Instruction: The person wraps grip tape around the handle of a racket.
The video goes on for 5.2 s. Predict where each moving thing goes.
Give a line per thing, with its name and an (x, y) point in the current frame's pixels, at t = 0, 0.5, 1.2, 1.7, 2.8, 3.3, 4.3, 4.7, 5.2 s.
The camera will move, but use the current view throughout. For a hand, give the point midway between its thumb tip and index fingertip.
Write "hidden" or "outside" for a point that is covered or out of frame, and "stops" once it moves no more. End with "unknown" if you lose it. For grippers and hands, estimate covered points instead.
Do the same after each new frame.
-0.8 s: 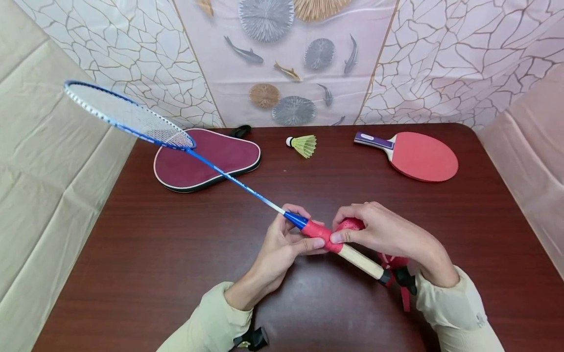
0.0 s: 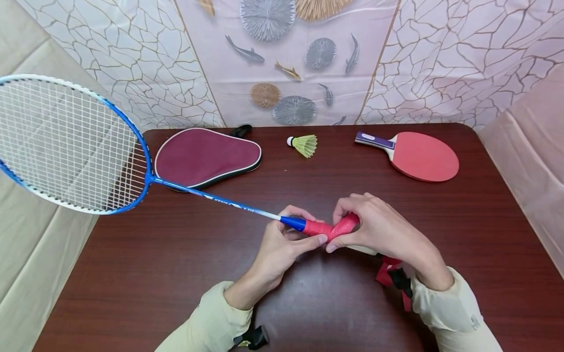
blue and white badminton racket: (192, 191) (193, 189) (189, 192) (191, 186) (187, 195) (185, 195) (186, 192) (179, 209) (173, 221)
red grip tape: (345, 225) (358, 213) (353, 213) (351, 221) (355, 217) (355, 216) (351, 229) (350, 228) (347, 226)
right hand: (338, 237) (349, 220) (344, 221) (339, 229) (345, 230) (343, 228) (343, 240) stops

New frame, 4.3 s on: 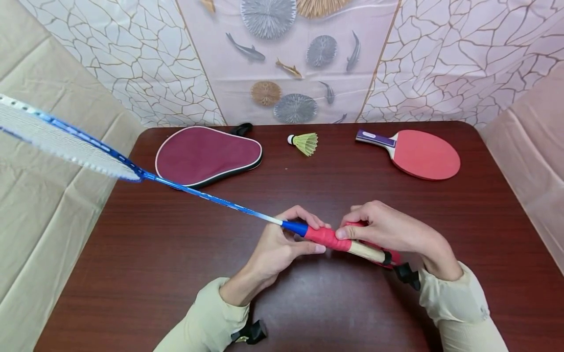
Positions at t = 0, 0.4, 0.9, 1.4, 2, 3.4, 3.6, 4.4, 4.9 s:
blue and white badminton racket: (187, 190) (180, 207) (174, 218) (176, 214) (178, 190) (185, 167) (184, 173) (191, 170) (191, 167)
red grip tape: (352, 227) (351, 226) (348, 224) (358, 213) (350, 222) (348, 218) (351, 215) (356, 211) (354, 215)
left hand: (326, 236) (329, 225) (330, 228) (329, 229) (321, 227) (317, 218) (317, 219) (323, 224) (323, 224)
right hand: (344, 238) (341, 240) (340, 238) (349, 224) (338, 231) (336, 230) (342, 228) (346, 220) (344, 226)

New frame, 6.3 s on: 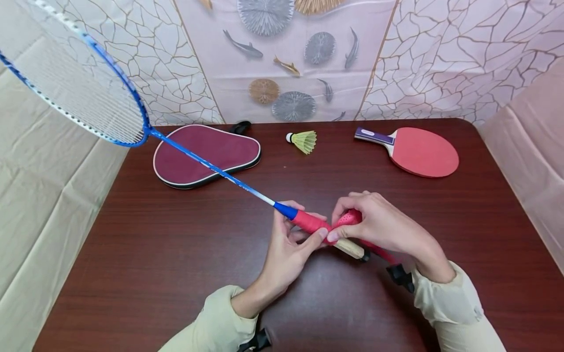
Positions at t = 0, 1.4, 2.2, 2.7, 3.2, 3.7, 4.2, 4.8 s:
blue and white badminton racket: (187, 154) (180, 153) (184, 158) (191, 152) (179, 150) (181, 160) (183, 178) (187, 157)
red grip tape: (348, 219) (351, 212) (354, 219) (356, 221) (370, 222) (361, 215) (357, 221) (355, 223)
right hand: (337, 232) (341, 221) (343, 232) (347, 235) (359, 238) (348, 228) (345, 233) (345, 236)

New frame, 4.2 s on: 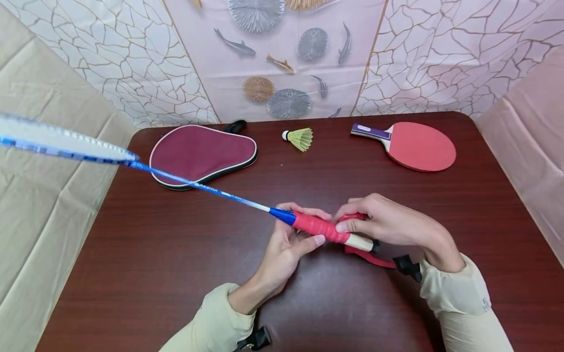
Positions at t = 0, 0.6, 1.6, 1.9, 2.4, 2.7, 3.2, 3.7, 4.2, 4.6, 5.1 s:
blue and white badminton racket: (176, 179) (180, 158) (188, 143) (186, 145) (178, 150) (180, 153) (171, 152) (181, 126) (172, 132) (178, 152) (171, 158)
red grip tape: (352, 218) (351, 220) (348, 219) (355, 214) (355, 213) (355, 216) (362, 211) (356, 220) (352, 218) (347, 224) (357, 211)

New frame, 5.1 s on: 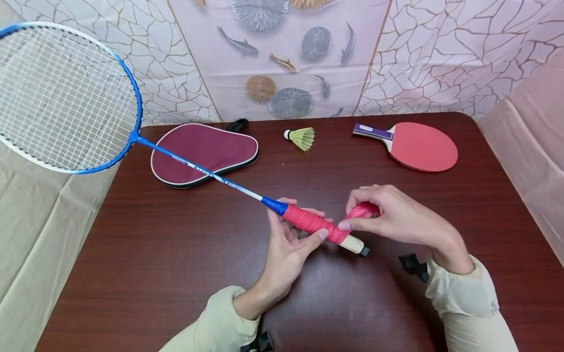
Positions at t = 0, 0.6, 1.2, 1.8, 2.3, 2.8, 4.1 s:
blue and white badminton racket: (174, 156) (169, 150) (166, 144) (159, 136) (169, 129) (167, 135) (156, 130)
red grip tape: (360, 211) (358, 211) (353, 213) (354, 212) (350, 223) (352, 216) (348, 215)
right hand: (351, 225) (351, 223) (345, 222) (346, 218) (342, 236) (344, 231) (337, 225)

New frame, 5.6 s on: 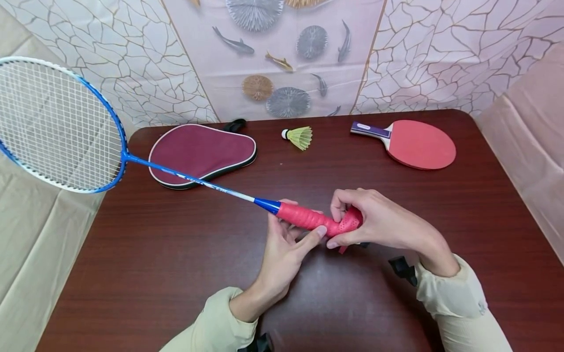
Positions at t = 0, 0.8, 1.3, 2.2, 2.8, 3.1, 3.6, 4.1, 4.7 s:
blue and white badminton racket: (164, 169) (155, 174) (141, 172) (139, 163) (151, 151) (135, 169) (144, 167) (139, 166) (132, 164)
red grip tape: (350, 220) (364, 199) (356, 203) (356, 205) (353, 208) (350, 210) (360, 207) (360, 203) (349, 207)
left hand: (315, 215) (309, 213) (309, 214) (303, 209) (301, 202) (307, 209) stops
right hand: (340, 231) (350, 209) (344, 213) (346, 215) (342, 220) (337, 223) (349, 220) (347, 214) (339, 217)

